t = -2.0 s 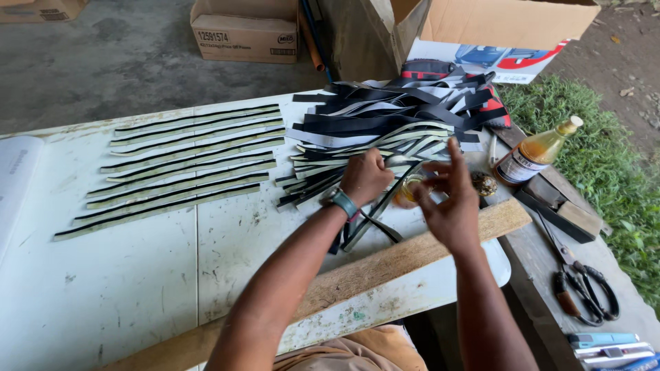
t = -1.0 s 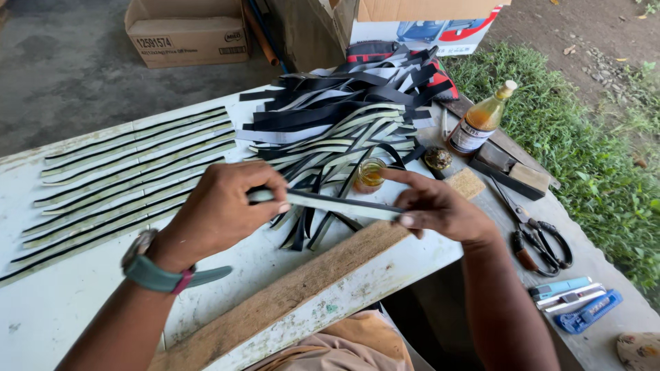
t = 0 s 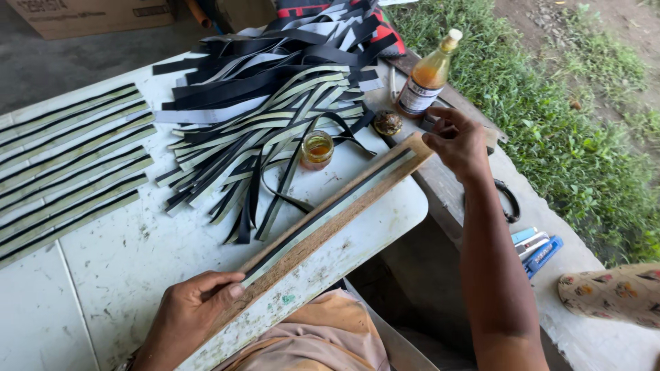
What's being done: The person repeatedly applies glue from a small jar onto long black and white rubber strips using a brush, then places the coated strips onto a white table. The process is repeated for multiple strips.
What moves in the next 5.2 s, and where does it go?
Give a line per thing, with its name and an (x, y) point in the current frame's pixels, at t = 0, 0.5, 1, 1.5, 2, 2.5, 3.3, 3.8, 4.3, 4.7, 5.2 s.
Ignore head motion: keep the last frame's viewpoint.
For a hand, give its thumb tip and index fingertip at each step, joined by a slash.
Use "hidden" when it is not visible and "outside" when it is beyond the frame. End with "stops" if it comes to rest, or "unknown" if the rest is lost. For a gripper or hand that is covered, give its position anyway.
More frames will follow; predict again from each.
black and white rubber strip: (326, 214) (328, 220) (332, 221) (325, 220) (329, 222) (328, 229) (329, 224) (331, 225) (329, 228) (326, 230) (321, 236)
left hand: (240, 287)/(241, 277) (239, 292)/(237, 285) (255, 290)/(244, 280) (237, 295)/(231, 292) (236, 295)/(235, 289) (236, 303)/(230, 293) (245, 298)/(243, 297) (244, 300)/(245, 295) (238, 296)/(235, 281) (235, 298)/(229, 281) (232, 302)/(225, 284)
right hand: (422, 140)/(426, 109) (353, 148)/(327, 148) (357, 153)/(329, 157) (403, 176)/(377, 149) (429, 200)/(423, 151) (426, 212)/(412, 160) (369, 153)/(337, 144) (370, 152)/(336, 150) (390, 260)/(386, 187) (364, 270)/(358, 197) (324, 312)/(306, 241)

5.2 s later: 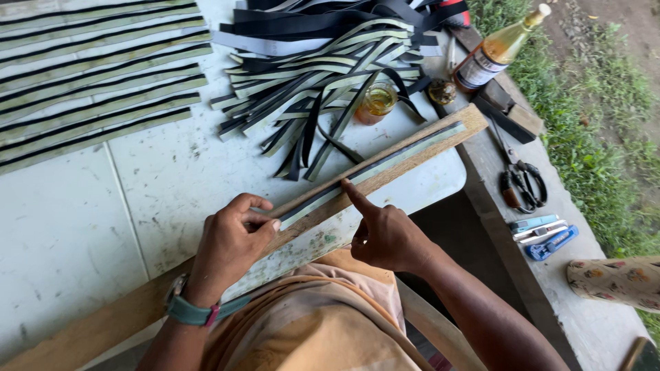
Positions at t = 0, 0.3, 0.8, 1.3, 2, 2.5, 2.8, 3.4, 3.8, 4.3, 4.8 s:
black and white rubber strip: (369, 172) (373, 169) (373, 170) (366, 174) (367, 172) (367, 178) (371, 176) (363, 172) (360, 173) (349, 168) (369, 163)
left hand: (277, 223)/(268, 207) (266, 215)/(257, 199) (272, 209)/(262, 193) (273, 220)/(263, 201) (274, 220)/(263, 199) (269, 217)/(262, 198) (263, 208)/(264, 195) (269, 236)/(265, 221) (267, 236)/(261, 219) (263, 233)/(249, 217) (255, 233)/(248, 219)
right hand: (361, 242)/(350, 177) (334, 252)/(323, 191) (356, 186)/(344, 163) (390, 121)/(388, 107) (364, 240)/(361, 167) (317, 281)/(306, 205) (306, 278)/(288, 220) (406, 195)/(393, 153) (388, 198)/(378, 179) (455, 148)/(447, 121) (445, 114)/(446, 109)

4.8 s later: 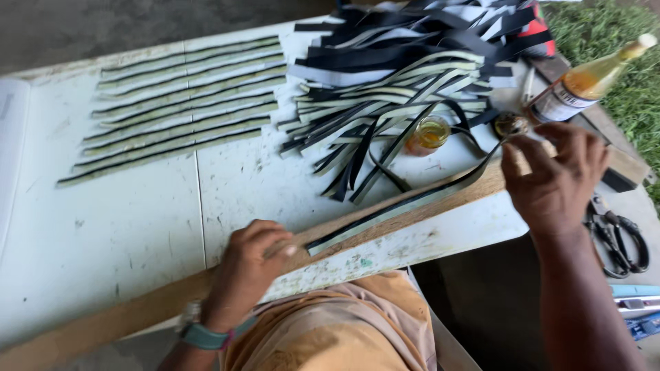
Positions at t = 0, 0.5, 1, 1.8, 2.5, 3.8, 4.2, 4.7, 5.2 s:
black and white rubber strip: (412, 201) (412, 202) (381, 196) (178, 174) (167, 170) (168, 169) (173, 172) stops
left hand: (293, 250)/(290, 237) (311, 250)/(311, 242) (256, 218)/(251, 199) (75, 203)/(69, 195) (65, 196)/(64, 187) (67, 201)/(55, 188) (57, 205)/(34, 193) (49, 204)/(32, 192) (37, 198)/(35, 193)
right hand: (516, 157)/(517, 151) (537, 185)/(536, 170) (516, 178)/(519, 173) (299, 162)/(291, 151) (281, 184)/(260, 158) (324, 143)/(312, 112) (359, 137)/(353, 104) (376, 149)/(371, 119) (363, 138)/(359, 107)

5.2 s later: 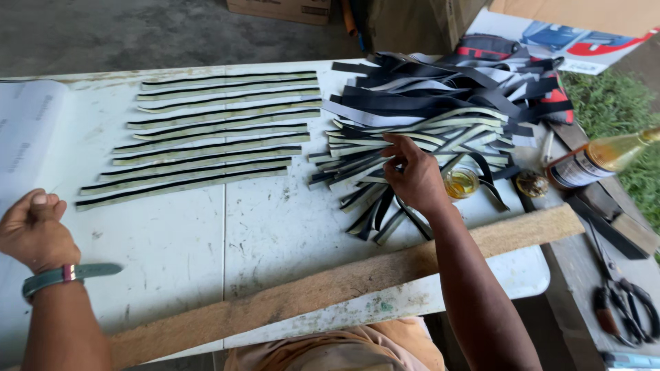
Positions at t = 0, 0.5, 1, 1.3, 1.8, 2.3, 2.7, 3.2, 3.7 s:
black and white rubber strip: (397, 191) (397, 191) (389, 205) (388, 212) (361, 228) (443, 232) (433, 236) (447, 241) (455, 243)
left hand: (46, 195)/(45, 190) (312, 181)/(316, 177) (392, 178)/(397, 190) (380, 222)/(374, 212) (256, 237)/(259, 232) (339, 269)/(336, 265) (343, 266)/(338, 263) (354, 269)/(347, 261) (358, 267)/(350, 258)
right hand: (389, 165)/(388, 135) (428, 209)/(429, 174) (401, 223)/(410, 168) (409, 207)/(406, 148) (480, 222)/(455, 175) (564, 194)/(578, 168) (551, 195)/(546, 161) (477, 174)/(449, 171) (601, 255)/(601, 196)

